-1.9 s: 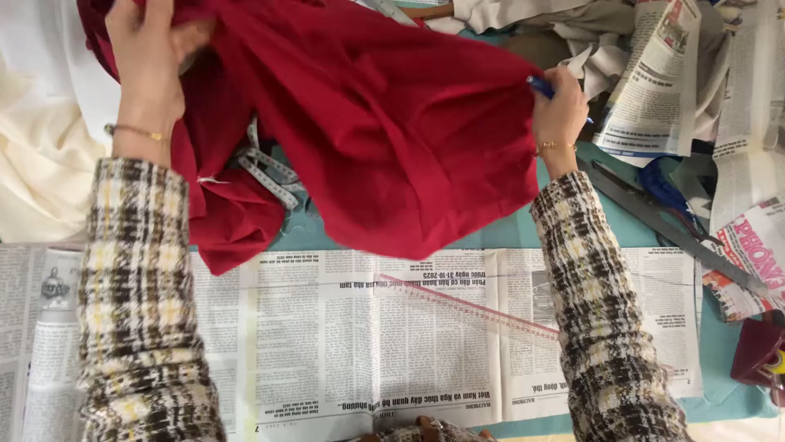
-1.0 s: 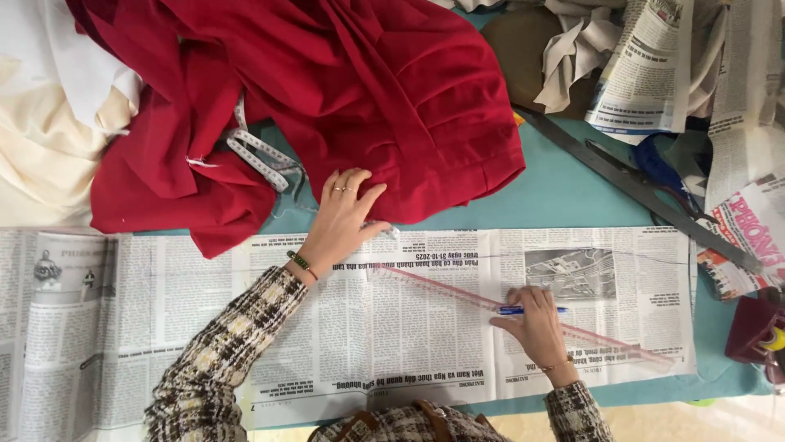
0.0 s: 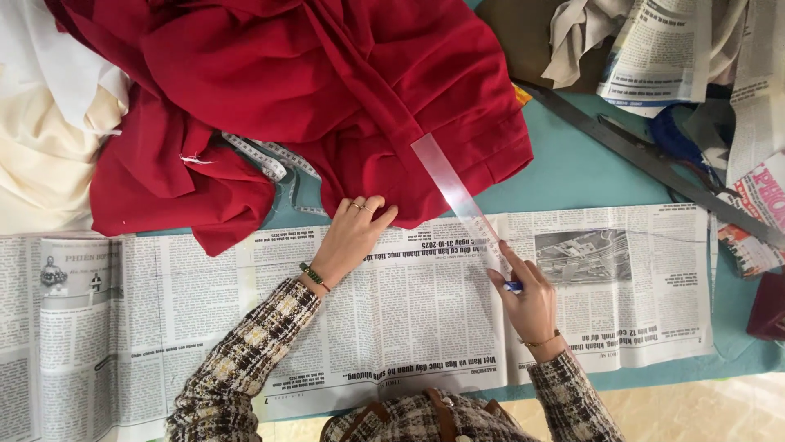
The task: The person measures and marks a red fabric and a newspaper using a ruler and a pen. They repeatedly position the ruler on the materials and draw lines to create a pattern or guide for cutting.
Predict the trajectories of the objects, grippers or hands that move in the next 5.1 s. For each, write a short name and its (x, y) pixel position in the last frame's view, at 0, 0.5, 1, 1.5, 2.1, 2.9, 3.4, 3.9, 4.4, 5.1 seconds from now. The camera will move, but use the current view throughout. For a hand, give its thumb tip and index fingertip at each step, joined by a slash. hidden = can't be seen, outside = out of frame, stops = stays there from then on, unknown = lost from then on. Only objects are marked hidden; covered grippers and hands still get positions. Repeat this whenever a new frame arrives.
clear ruler with red markings: (521, 285) (517, 280) (519, 280) (516, 281) (520, 282) (506, 260) (509, 260) (511, 262) (511, 263) (532, 300)
blue ballpoint pen: (515, 286) (508, 284) (505, 285) (505, 285) (511, 290) (497, 263) (498, 263) (497, 261) (498, 262) (508, 282)
left hand: (381, 220)/(393, 213) (381, 220)/(395, 211) (379, 223)/(394, 211) (379, 222)/(395, 210) (379, 221)/(394, 212) (381, 223)/(395, 211) (380, 223)/(395, 210) (380, 226)/(396, 211) (380, 227)/(395, 210) (392, 209)/(391, 184)
right hand: (489, 272)/(499, 245) (484, 273)/(496, 244) (482, 274)/(494, 244) (481, 274)/(493, 244) (484, 275)/(497, 248) (475, 253)/(485, 223) (475, 253)/(486, 222) (475, 253)/(485, 223) (476, 253)/(486, 224) (484, 271)/(498, 242)

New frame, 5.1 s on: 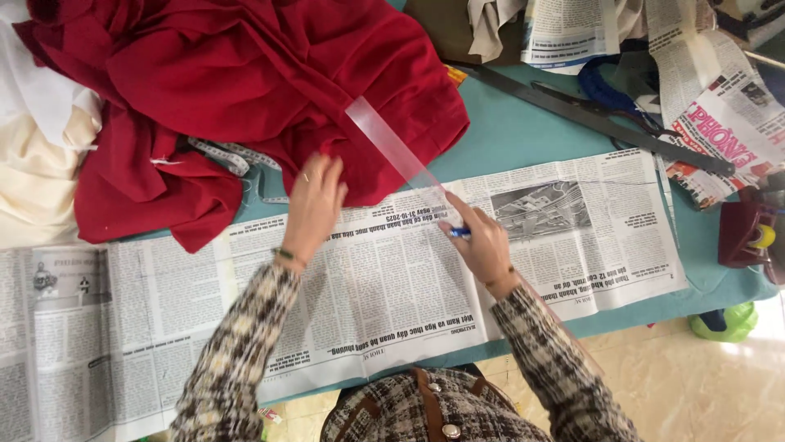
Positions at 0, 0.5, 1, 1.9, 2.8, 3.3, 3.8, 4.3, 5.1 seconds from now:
red fabric garment: (288, 88) (294, 89) (299, 100) (305, 106) stops
clear ruler with red markings: (476, 236) (461, 212) (454, 199) (455, 201) (461, 235) (472, 280) (448, 314) (446, 273) (562, 324)
blue ballpoint pen: (461, 232) (440, 201) (437, 196) (441, 196) (448, 237) (462, 282) (465, 339) (579, 366) (681, 369)
left hand: (345, 182)/(340, 158) (305, 82)/(304, 52) (283, 73)/(301, 49) (282, 71)/(302, 48) (281, 107)/(282, 88) (344, 220)/(345, 212) (435, 319)/(453, 322) (461, 291)/(468, 294) (593, 316)/(599, 295)
right hand: (438, 226)/(445, 197) (420, 197)/(426, 170) (419, 193)/(425, 163) (419, 194)/(425, 164) (427, 232)/(430, 201) (440, 279)/(444, 246) (442, 334)/(444, 296) (550, 363)/(549, 330) (663, 354)/(657, 336)

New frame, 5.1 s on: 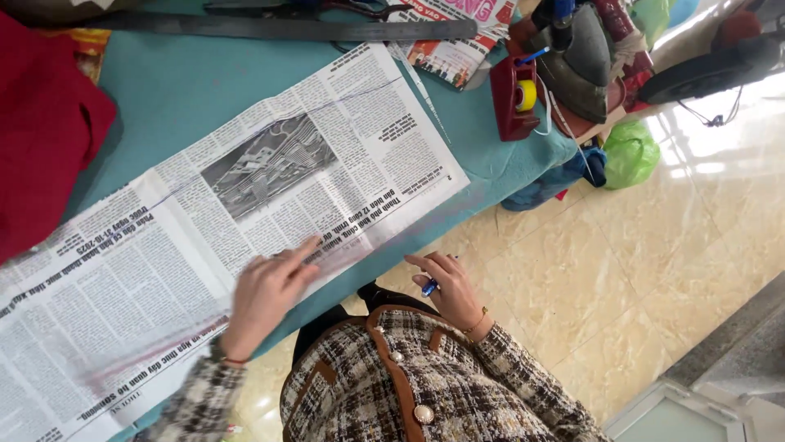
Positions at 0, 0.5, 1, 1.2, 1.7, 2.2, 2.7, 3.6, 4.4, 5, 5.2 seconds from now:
clear ruler with red markings: (270, 297) (295, 289) (297, 284) (300, 284) (299, 284) (299, 285) (299, 287) (255, 137) (400, 148) (405, 159) (405, 164)
blue ballpoint pen: (432, 285) (430, 280) (465, 247) (498, 203) (490, 189) (486, 188) (486, 188) (500, 245) (506, 263) (513, 260) (518, 258)
left hand: (316, 270)/(319, 243) (325, 263)/(336, 246) (324, 262)/(333, 246) (326, 262)/(335, 247) (326, 263)/(335, 244) (324, 263)/(333, 246) (326, 263)/(333, 248) (246, 128)/(260, 156) (402, 168)/(387, 140) (421, 171)/(391, 133) (423, 171)/(393, 135)
right hand: (411, 276)/(405, 258) (410, 273)/(406, 256) (471, 254)/(445, 240) (504, 193)/(483, 191) (467, 178)/(473, 183) (463, 180)/(470, 184) (464, 180)/(470, 182) (487, 222)/(473, 220) (480, 244)/(500, 251) (488, 243)/(507, 246) (496, 241)/(512, 247)

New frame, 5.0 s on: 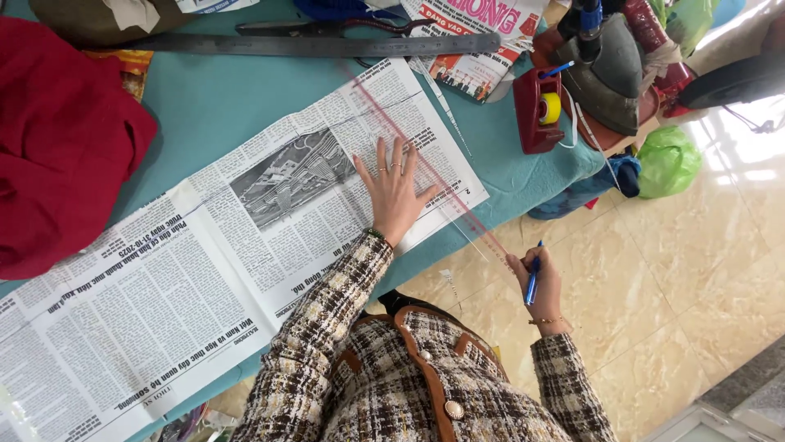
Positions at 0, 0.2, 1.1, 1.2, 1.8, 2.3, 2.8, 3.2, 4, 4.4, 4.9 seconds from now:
blue ballpoint pen: (534, 275) (539, 273) (531, 270) (533, 266) (530, 258) (528, 253) (534, 263) (539, 242) (438, 124) (413, 107) (476, 184)
right hand: (509, 257)/(527, 261) (516, 255)/(533, 262) (506, 255)/(522, 256) (508, 254)/(523, 256) (508, 248)/(518, 249) (507, 244)/(518, 242) (518, 242)/(516, 230) (515, 228)/(515, 222) (425, 128)/(421, 117) (405, 108)/(398, 97) (465, 187)/(462, 182)

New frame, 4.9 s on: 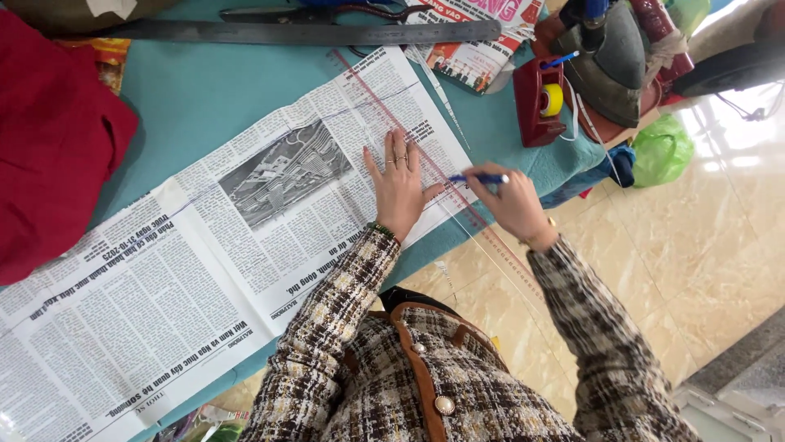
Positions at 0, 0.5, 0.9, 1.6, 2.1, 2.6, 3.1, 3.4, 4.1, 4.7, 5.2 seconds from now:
clear ruler with red markings: (432, 178) (430, 178) (400, 176) (106, 216) (282, 322) (295, 311) (296, 309) (296, 310) (300, 268) (70, 203) (127, 153)
blue ballpoint pen: (478, 179) (527, 222) (482, 281) (437, 315) (432, 317) (481, 282) (488, 222) (483, 219) (431, 286) (277, 280) (244, 229)
left hand: (448, 185)/(411, 143) (448, 185)/(411, 143) (426, 201)/(395, 158) (29, 159)/outside (331, 301)/(345, 276) (345, 283)/(354, 261) (346, 283)/(354, 260) (346, 283)/(354, 258) (287, 277)/(286, 255) (17, 229)/(52, 214) (66, 239)/(29, 205)
right hand: (466, 183)/(464, 177) (523, 221)/(517, 213) (456, 287)/(469, 257) (417, 300)/(418, 279) (412, 299)/(408, 287) (497, 268)/(455, 253) (458, 211)/(462, 216) (455, 209)/(461, 215) (415, 258)/(408, 255) (247, 267)/(264, 270) (222, 209)/(237, 222)

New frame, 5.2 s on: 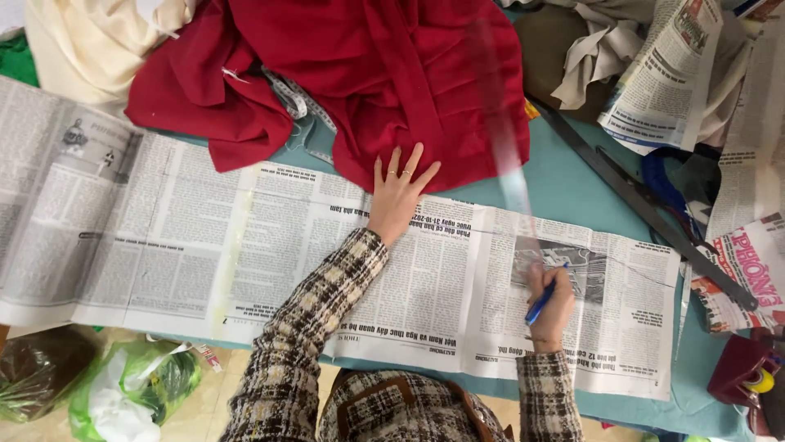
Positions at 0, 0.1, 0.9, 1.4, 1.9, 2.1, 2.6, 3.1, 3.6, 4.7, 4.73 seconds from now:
clear ruler with red markings: (513, 184) (529, 194) (487, 217) (486, 264) (489, 258) (489, 259) (491, 257) (487, 241) (484, 233) (481, 221) (481, 217)
blue ballpoint pen: (545, 295) (555, 299) (533, 347) (528, 365) (527, 362) (528, 363) (530, 358) (532, 353) (525, 329) (533, 328) (533, 325)
right hand: (535, 267)/(547, 288) (548, 278)/(556, 292) (519, 316)/(533, 337) (514, 336)/(528, 359) (513, 332)/(528, 356) (513, 332)/(527, 355) (516, 329)/(532, 353) (515, 323)/(528, 345) (509, 301)/(524, 324) (516, 300)/(529, 321) (516, 296)/(530, 317)

